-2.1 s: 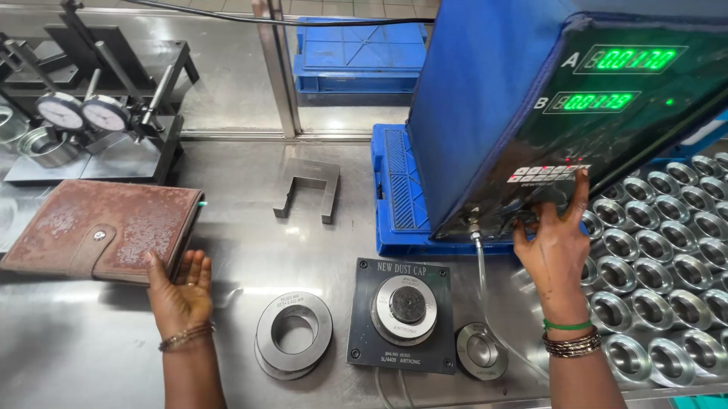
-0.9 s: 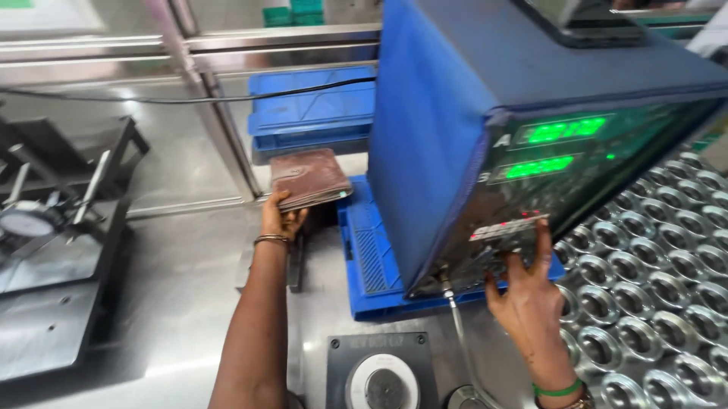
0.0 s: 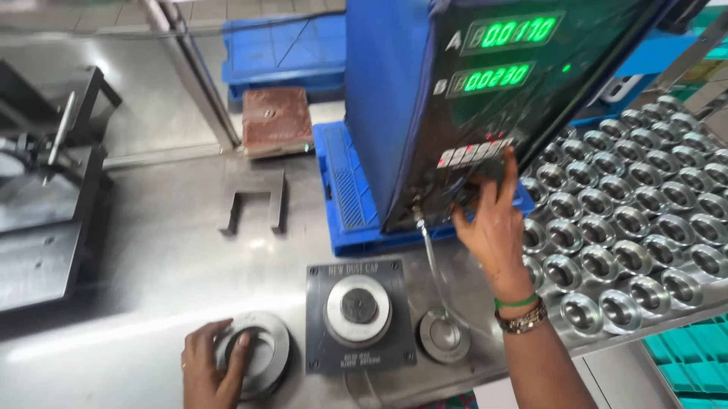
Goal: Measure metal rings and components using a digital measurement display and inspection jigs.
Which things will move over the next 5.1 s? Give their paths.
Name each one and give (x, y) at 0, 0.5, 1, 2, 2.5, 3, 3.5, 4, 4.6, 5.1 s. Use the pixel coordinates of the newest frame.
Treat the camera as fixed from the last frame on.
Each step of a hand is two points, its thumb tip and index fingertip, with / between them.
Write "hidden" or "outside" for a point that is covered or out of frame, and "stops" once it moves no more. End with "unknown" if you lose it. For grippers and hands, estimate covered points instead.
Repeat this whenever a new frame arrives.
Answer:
left hand: (247, 338)/(231, 326) (250, 351)/(212, 332) (252, 355)/(220, 332) (261, 347)/(227, 328) (259, 345)/(226, 324) (259, 344)/(226, 323) (258, 345)/(225, 323) (258, 346)/(226, 324) (251, 337)/(228, 319) (253, 341)/(230, 336)
right hand: (457, 202)/(475, 178) (480, 199)/(485, 181) (471, 206)/(481, 182) stops

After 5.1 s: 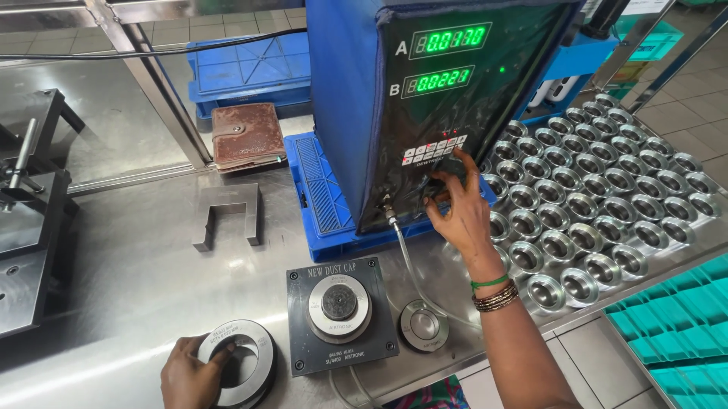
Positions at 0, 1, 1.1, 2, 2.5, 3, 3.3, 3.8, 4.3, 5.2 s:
thick black-sided ring gauge: (237, 360) (452, 292) (467, 274) (476, 231) (467, 218) stops
left hand: (234, 349)/(210, 346) (447, 335)/(441, 285) (442, 328)/(429, 284) (373, 304)/(357, 281) (364, 300)/(349, 281) (361, 300)/(346, 280) (359, 300)/(344, 280) (357, 301)/(341, 282) (356, 300)/(338, 283) (348, 294)/(331, 280)
right hand: (432, 199)/(436, 176) (464, 311)/(443, 283) (479, 284)/(470, 250) (473, 230)/(502, 216) (470, 212)/(490, 206) (472, 216)/(493, 208) (474, 214)/(497, 213) (480, 216)/(494, 212) stops

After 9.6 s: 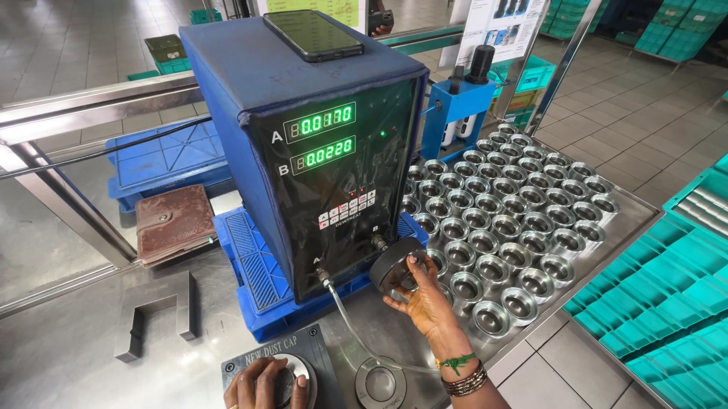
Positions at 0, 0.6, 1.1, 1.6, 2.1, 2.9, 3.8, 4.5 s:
thick black-sided ring gauge: (398, 265) (395, 266) (395, 265) (396, 265) (397, 267) (392, 270) (356, 283) (356, 283)
right hand: (412, 260)/(420, 252) (412, 261)/(420, 252) (412, 261)/(423, 252) (412, 261)/(419, 251) (412, 261)/(420, 252) (415, 258)/(419, 252) (346, 272)/(360, 248) (300, 286)/(314, 256)

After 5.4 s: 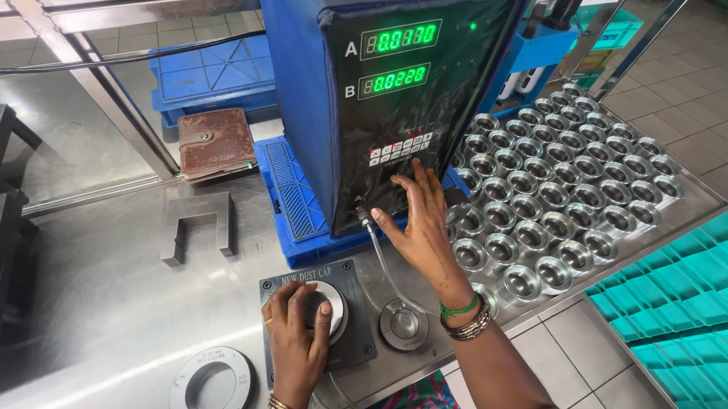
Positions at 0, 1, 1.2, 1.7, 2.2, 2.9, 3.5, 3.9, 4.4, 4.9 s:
thick black-sided ring gauge: (447, 208) (447, 208) (447, 208) (447, 208) (447, 208) (447, 208) (447, 208) (447, 208) (447, 216) (488, 300)
left hand: (326, 305)/(314, 287) (326, 305)/(314, 287) (326, 305)/(314, 288) (326, 306)/(314, 288) (325, 306)/(313, 289) (325, 306)/(312, 290) (326, 305)/(314, 287) (326, 304)/(310, 284) (360, 340)/(307, 280) (352, 331)/(313, 280)
right hand: (374, 214)/(395, 178) (366, 212)/(387, 175) (366, 210)/(387, 173) (364, 210)/(383, 172) (362, 209)/(380, 173) (360, 213)/(374, 184) (367, 222)/(375, 189) (472, 205)/(500, 189) (448, 203)/(464, 203) (509, 287)/(493, 283)

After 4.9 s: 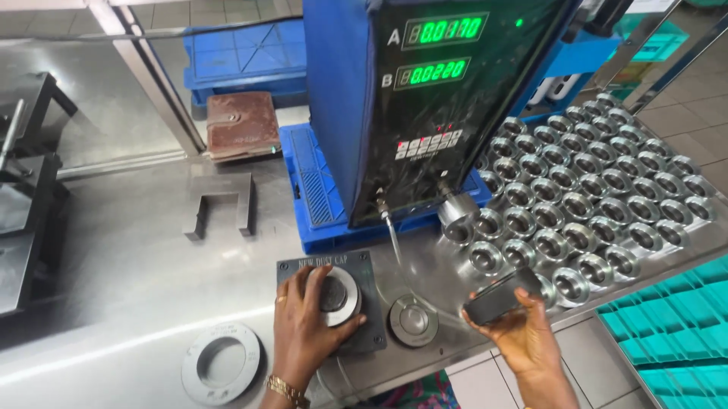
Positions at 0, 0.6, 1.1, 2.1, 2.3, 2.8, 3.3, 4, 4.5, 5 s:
thick black-sided ring gauge: (503, 298) (365, 345) (186, 287) (202, 274) stops
small steel ring gauge: (330, 295) (89, 379) outside (97, 395) (114, 398) stops
left hand: (361, 318)/(327, 265) (205, 343)/(93, 328) outside (160, 377)/(99, 379) (165, 361)/(125, 359) (256, 333)/(230, 324) stops
right hand: (520, 291)/(503, 286) (409, 339)/(384, 270) (188, 309)/(170, 249) (339, 240)/(332, 210) (427, 228)/(429, 212) (382, 221)/(388, 203) (377, 219)/(387, 184) (407, 207)/(416, 176) (398, 231)/(406, 203) (406, 205)/(421, 172)

